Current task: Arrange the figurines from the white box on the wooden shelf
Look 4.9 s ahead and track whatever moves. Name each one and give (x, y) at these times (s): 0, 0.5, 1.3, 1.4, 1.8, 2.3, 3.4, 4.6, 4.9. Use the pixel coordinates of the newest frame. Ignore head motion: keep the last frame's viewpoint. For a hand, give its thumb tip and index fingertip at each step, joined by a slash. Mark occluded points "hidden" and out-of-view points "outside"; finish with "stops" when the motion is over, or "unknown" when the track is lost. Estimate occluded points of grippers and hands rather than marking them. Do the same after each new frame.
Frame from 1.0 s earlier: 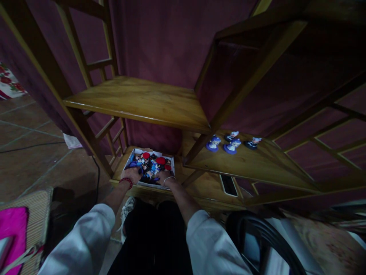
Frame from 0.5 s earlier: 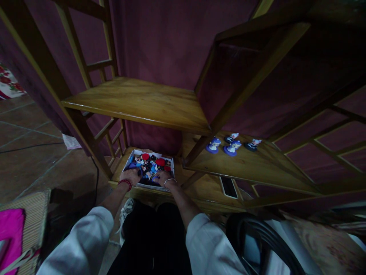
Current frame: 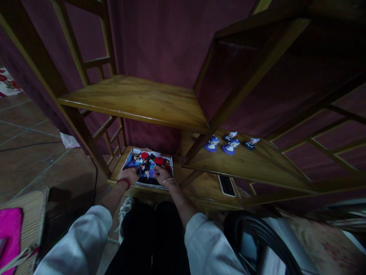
white and purple figurine with round purple base: hidden hidden (149, 175) (150, 175) (150, 174) (152, 174) hidden (155, 179) (156, 183)
left hand: (141, 174)/(139, 172) (141, 174)/(139, 172) (141, 174)/(139, 172) (141, 174)/(139, 172) (141, 174)/(139, 172) (141, 174)/(139, 173) (141, 170)/(142, 161) (149, 183)/(152, 175) (149, 185)/(151, 181)
right hand: (154, 175)/(152, 171) (153, 184)/(151, 180) (151, 179)/(150, 174) (151, 178)/(149, 174) (153, 177)/(150, 174) (154, 174)/(152, 170) unknown

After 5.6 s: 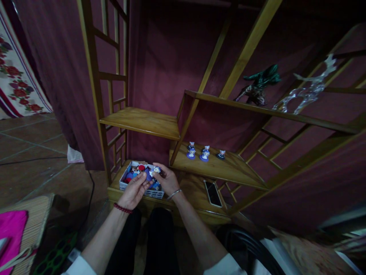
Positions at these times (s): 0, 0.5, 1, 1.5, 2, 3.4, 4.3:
white and purple figurine with round purple base: (151, 173) (152, 174) (152, 176) (152, 177) (152, 177) (153, 181) (154, 189)
left hand: (147, 175)/(148, 174) (146, 176)/(147, 175) (146, 175)/(148, 175) (145, 175)/(148, 176) (144, 176)/(148, 176) (147, 179)/(151, 176) (149, 183)/(155, 183)
right hand: (154, 174)/(153, 165) (153, 176)/(153, 168) (154, 177)/(153, 169) (153, 177)/(153, 169) (154, 177)/(153, 169) (154, 182)/(152, 173) (155, 190)/(150, 183)

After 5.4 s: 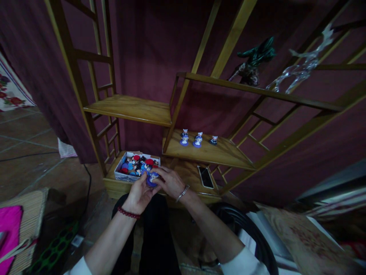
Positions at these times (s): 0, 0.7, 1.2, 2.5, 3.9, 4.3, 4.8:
white and purple figurine with round purple base: (152, 179) (155, 178) (155, 179) (162, 176) (197, 169) (207, 166) (218, 157)
left hand: (148, 173)/(154, 171) (150, 172)/(156, 171) (150, 172)/(156, 173) (158, 172)/(162, 171) (193, 172)/(196, 168) (202, 170)/(205, 167) (214, 163)/(216, 159)
right hand: (153, 180)/(149, 173) (154, 178)/(154, 170) (154, 180)/(152, 172) (163, 178)/(161, 168) (197, 173)/(195, 166) (204, 172)/(204, 164) (214, 162)/(215, 159)

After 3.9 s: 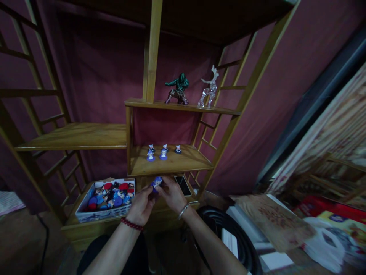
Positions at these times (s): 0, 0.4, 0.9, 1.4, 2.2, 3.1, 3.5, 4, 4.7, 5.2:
white and purple figurine with round purple base: (157, 183) (166, 177) (176, 166) (177, 157) (177, 155) stops
left hand: (154, 187)/(155, 183) (163, 182)/(164, 179) (172, 172)/(173, 169) unknown
right hand: (157, 187)/(156, 181) (164, 184)/(164, 176) (174, 171)/(174, 168) (175, 162)/(177, 158) (176, 158)/(177, 155) (175, 157)/(176, 154) (175, 158)/(176, 154) (179, 158)/(176, 151) (183, 157)/(179, 151) (181, 154)/(182, 149)

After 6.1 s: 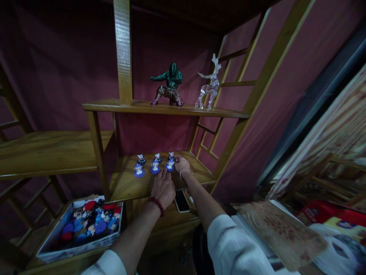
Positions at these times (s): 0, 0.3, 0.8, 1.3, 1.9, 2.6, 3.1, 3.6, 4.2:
right hand: (174, 162)/(173, 157) (178, 160)/(178, 157) (172, 155)/(169, 154) (163, 165)/(160, 164) (161, 164)/(159, 167) (161, 164)/(159, 166) (162, 167)/(156, 160) (155, 169)/(155, 162) (182, 167)/(177, 158)

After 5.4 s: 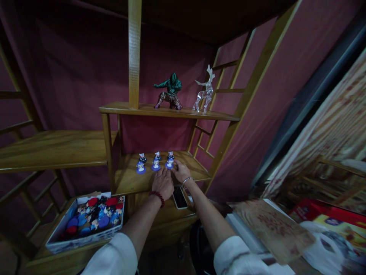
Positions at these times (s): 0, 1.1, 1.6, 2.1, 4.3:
left hand: (171, 178)/(170, 171) (158, 211)/(170, 192) (132, 229)/(140, 217) (107, 237)/(114, 229) unknown
right hand: (173, 169)/(172, 161) (168, 189)/(165, 184) (139, 216)/(133, 211) (114, 226)/(107, 222) (111, 215)/(107, 215)

